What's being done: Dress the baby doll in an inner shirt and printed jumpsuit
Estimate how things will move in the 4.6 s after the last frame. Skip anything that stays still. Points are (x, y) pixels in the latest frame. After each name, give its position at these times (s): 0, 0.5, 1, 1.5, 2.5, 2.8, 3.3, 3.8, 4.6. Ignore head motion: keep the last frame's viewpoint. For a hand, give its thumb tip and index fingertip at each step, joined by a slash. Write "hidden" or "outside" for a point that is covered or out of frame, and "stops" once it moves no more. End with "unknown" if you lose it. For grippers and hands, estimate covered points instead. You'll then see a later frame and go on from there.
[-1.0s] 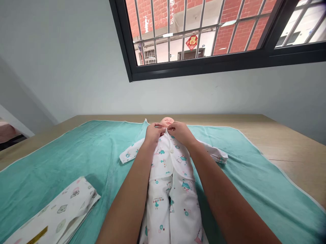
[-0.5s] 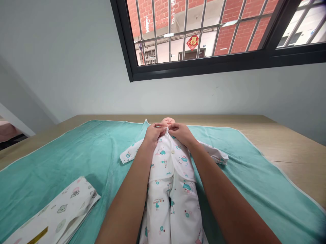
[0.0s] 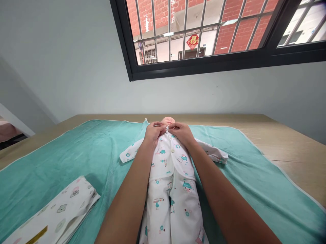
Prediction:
left hand: (166, 126)/(162, 124) (168, 128)/(164, 124) (168, 127)/(165, 123) (168, 130)/(166, 122) (171, 129)/(168, 125) (170, 129)/(167, 125) (169, 129)/(167, 125) (168, 129)/(167, 126) (171, 132)/(169, 126)

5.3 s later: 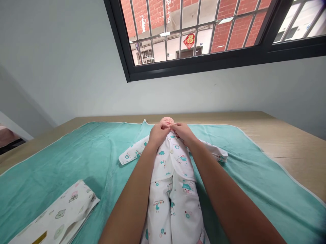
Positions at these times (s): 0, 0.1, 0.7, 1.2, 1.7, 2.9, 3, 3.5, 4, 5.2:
left hand: (170, 129)/(171, 130) (169, 129)/(170, 131) (161, 129)/(164, 131) (169, 168)/(168, 151) (154, 197)/(160, 185) (144, 187)/(144, 190) (143, 189)/(145, 192) (138, 191)/(142, 195) (94, 234)/(99, 206) (148, 177)/(150, 160)
right hand: (170, 128)/(174, 130) (170, 127)/(174, 130) (166, 134)/(164, 132) (170, 189)/(170, 161) (196, 203)/(188, 193) (199, 190)/(202, 198) (198, 192)/(200, 200) (196, 202)/(198, 209) (222, 209)/(230, 216) (199, 188)/(194, 169)

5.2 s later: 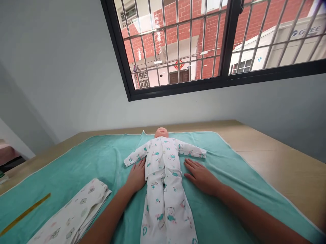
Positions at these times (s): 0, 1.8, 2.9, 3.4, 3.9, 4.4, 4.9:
folded cream printed garment: (74, 214) (74, 214) (73, 228) (80, 210) (245, 216) (267, 209) (235, 172)
left hand: (148, 174)/(150, 161) (151, 171)/(153, 160) (51, 231)/(48, 236) (62, 219)/(79, 207) (238, 223)/(229, 206) outside/(285, 235) unknown
right hand: (185, 176)/(183, 164) (184, 172)/(181, 164) (78, 194)/(87, 189) (86, 173)/(90, 170) (212, 160)/(208, 159) (234, 167)/(232, 167) (219, 156)/(216, 155)

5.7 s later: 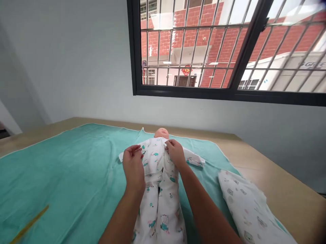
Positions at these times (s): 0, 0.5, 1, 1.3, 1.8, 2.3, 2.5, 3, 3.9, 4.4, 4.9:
left hand: (141, 150)/(139, 146) (159, 141)/(162, 139) (157, 140)/(160, 137) (158, 139)/(160, 136) (161, 138)/(162, 139) (161, 138)/(164, 138) (161, 138)/(164, 138) (161, 137)/(164, 138) (155, 136)/(155, 137) (162, 144)/(165, 144) (164, 145)/(164, 145)
right hand: (168, 142)/(166, 145) (167, 144)/(167, 148) (159, 138)/(163, 138) (159, 138)/(160, 140) (164, 139)/(165, 141) (165, 140)/(165, 143) (165, 140)/(164, 141) (164, 138)/(166, 141) (169, 138)/(171, 140) (163, 147)/(167, 146) (168, 146)/(168, 146)

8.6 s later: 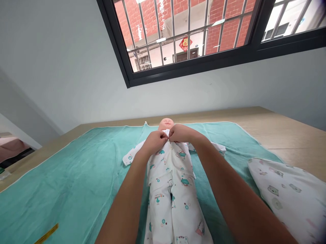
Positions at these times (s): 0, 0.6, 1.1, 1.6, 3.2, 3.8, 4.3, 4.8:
left hand: (166, 139)/(167, 143) (170, 140)/(167, 142) (169, 140)/(168, 142) (170, 139)/(166, 142) (168, 152)/(168, 151) (163, 150)/(165, 150) (168, 143)/(168, 148) (167, 149)/(169, 152)
right hand: (175, 142)/(176, 142) (175, 141)/(177, 139) (171, 139)/(176, 140) (173, 140)/(176, 140) (172, 153)/(179, 152) (165, 154)/(167, 154) (177, 155)/(173, 156) (177, 154)/(171, 153)

